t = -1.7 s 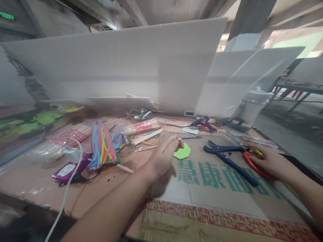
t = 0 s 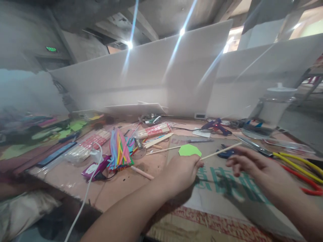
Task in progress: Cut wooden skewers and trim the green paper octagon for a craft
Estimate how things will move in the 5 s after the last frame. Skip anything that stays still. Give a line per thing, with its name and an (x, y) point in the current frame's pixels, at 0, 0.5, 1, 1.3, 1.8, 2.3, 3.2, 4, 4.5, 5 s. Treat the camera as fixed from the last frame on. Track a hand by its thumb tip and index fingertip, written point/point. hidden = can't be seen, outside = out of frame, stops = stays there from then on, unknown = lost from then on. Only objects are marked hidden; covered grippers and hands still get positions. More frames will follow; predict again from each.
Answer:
wooden skewer: (220, 151) (243, 158) (236, 163) (235, 167) (227, 163) (223, 171) (222, 158) (244, 155) (261, 152) (245, 170)
bunch of wooden skewers: (158, 141) (158, 141) (167, 135) (164, 140) (214, 145) (209, 152) (214, 154) (195, 141) (190, 138) (196, 141)
left hand: (202, 165)/(200, 170) (169, 141)/(167, 139) (164, 143)/(161, 138) (161, 137)/(158, 133) (224, 156)/(220, 162) (224, 163)/(222, 159) (222, 166)/(217, 173) (198, 149)/(198, 156) (197, 146)/(195, 154) (202, 150)/(200, 158)
right hand: (235, 155)/(229, 160) (245, 149)/(237, 159) (236, 152)/(231, 165) (234, 155)/(226, 168) (228, 156)/(209, 154) (225, 158)/(205, 152) (215, 159)/(205, 155) unknown

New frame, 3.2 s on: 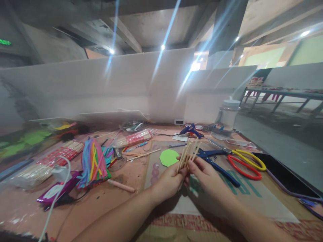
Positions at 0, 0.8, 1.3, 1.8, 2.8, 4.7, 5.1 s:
wooden skewer: (193, 159) (207, 154) (218, 150) (208, 166) (215, 175) (158, 174) (175, 159)
bunch of wooden skewers: (186, 156) (168, 145) (163, 143) (173, 144) (151, 138) (134, 148) (145, 135)
left hand: (192, 166)/(191, 173) (175, 153)/(176, 159) (171, 150)/(172, 157) (176, 153)/(177, 161) (139, 145)/(141, 141) (145, 148)/(143, 146) (157, 147)/(155, 152)

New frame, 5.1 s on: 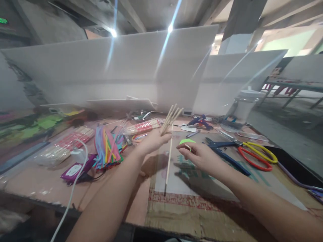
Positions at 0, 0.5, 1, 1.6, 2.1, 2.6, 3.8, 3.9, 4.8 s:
wooden skewer: (188, 148) (219, 130) (241, 126) (230, 126) (208, 140) (202, 139) (211, 147) (211, 148) (182, 141)
wooden skewer: hidden hidden hidden hidden (217, 154) (215, 153) (225, 154) (225, 155) hidden
bunch of wooden skewers: (171, 120) (198, 128) (206, 137) (199, 132) (158, 134) (152, 140) stops
left hand: (169, 136)/(167, 140) (184, 137)/(187, 144) (194, 147)/(192, 159) (185, 139)/(185, 151) (151, 138)/(150, 139) (154, 133)/(153, 129) (201, 158)/(204, 164) (203, 159)/(205, 165) (184, 140)/(187, 141)
right hand: (178, 150)/(176, 153) (207, 130)/(198, 130) (206, 134)/(206, 140) (209, 130)/(202, 130) (204, 130)/(198, 117) (199, 134)/(196, 122) (217, 143)/(202, 143) (219, 143)/(203, 143) (201, 159)/(192, 149)

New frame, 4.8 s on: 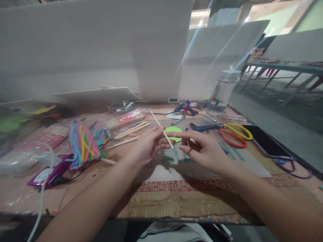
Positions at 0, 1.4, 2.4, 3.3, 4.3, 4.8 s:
blue cutting pliers: (202, 129) (202, 129) (202, 129) (201, 131) (210, 119) (202, 132)
wooden skewer: (162, 130) (188, 132) (166, 134) (171, 135) (172, 134) (176, 129)
wooden skewer: hidden (171, 141) (159, 131) (162, 136) (162, 134) (165, 131)
left hand: (165, 128)/(166, 129) (176, 145)/(175, 155) (170, 132)/(168, 139) (174, 135)/(172, 145) (172, 135)/(173, 141) (169, 134)/(171, 140)
right hand: (180, 145)/(170, 137) (198, 123)/(184, 123) (216, 132)/(211, 123) (200, 139)/(202, 123) (202, 127)/(201, 120) (196, 140)/(194, 127)

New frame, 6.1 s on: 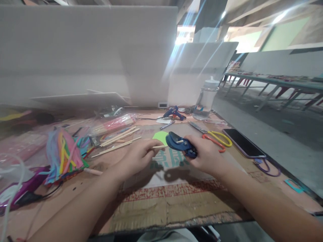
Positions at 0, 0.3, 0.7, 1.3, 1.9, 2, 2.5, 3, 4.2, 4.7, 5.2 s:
blue cutting pliers: (182, 145) (182, 141) (186, 143) (182, 141) (187, 134) (187, 134) (183, 137) (183, 138) (192, 136) (191, 144) (188, 128)
wooden skewer: (160, 147) (160, 149) (163, 154) (161, 150) (159, 139) (160, 140) (140, 131) (125, 125) (163, 151) (156, 143) (156, 140)
left hand: (155, 149)/(162, 152) (155, 151)/(164, 150) (161, 154)/(168, 157) (164, 150)/(165, 157) (158, 142)/(158, 151) (159, 143)/(159, 153) (113, 125)/(113, 132) (126, 127)/(128, 133) (158, 153)/(165, 154) (155, 144)/(160, 148) (157, 142)/(160, 150)
right hand: (187, 152)/(182, 144) (185, 146)/(180, 138) (189, 148)/(187, 142) (184, 146)/(184, 143) (182, 139)/(183, 135) (182, 139)/(183, 136) (180, 143)/(182, 136) (179, 143)/(181, 135) (170, 151)/(175, 156) (192, 155)/(188, 134) (190, 135)/(188, 122)

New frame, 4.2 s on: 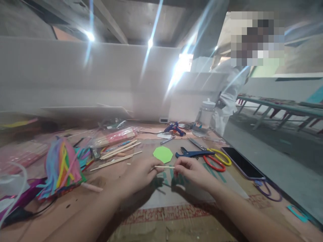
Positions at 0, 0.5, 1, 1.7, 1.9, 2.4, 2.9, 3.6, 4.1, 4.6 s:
blue cutting pliers: (192, 153) (191, 161) (188, 144) (180, 159) (180, 159) (187, 148) (188, 152) stops
wooden skewer: (164, 167) (157, 158) (158, 156) (158, 163) (157, 164) (162, 159) (169, 161) (170, 167) (169, 163) (168, 164)
wooden skewer: hidden hidden hidden hidden hidden (154, 160) (161, 169) (164, 171) (162, 167) (164, 169)
left hand: (159, 169)/(166, 171) (157, 159)/(161, 164) (159, 158)/(161, 166) (163, 163)/(166, 167) (161, 164)/(166, 165) (163, 160)/(166, 164) (159, 166)/(165, 166) (165, 170)/(168, 179) (164, 166)/(169, 170) (155, 169)/(164, 170)
right hand: (171, 167)/(175, 173) (192, 173)/(188, 150) (190, 152)/(188, 139) (187, 162)/(181, 150) (188, 163)/(180, 151) (184, 156)/(187, 143) (179, 156)/(178, 159) (174, 166)/(176, 172) (178, 160)/(179, 168) (175, 165)/(178, 170)

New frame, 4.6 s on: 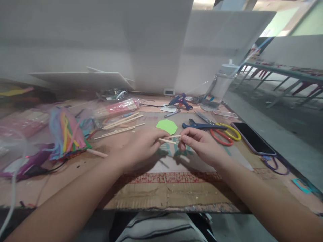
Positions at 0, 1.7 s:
wooden skewer: (173, 136) (143, 121)
left hand: (158, 140)/(167, 142) (151, 109)/(154, 114)
right hand: (181, 137)/(183, 143) (203, 136)/(203, 123)

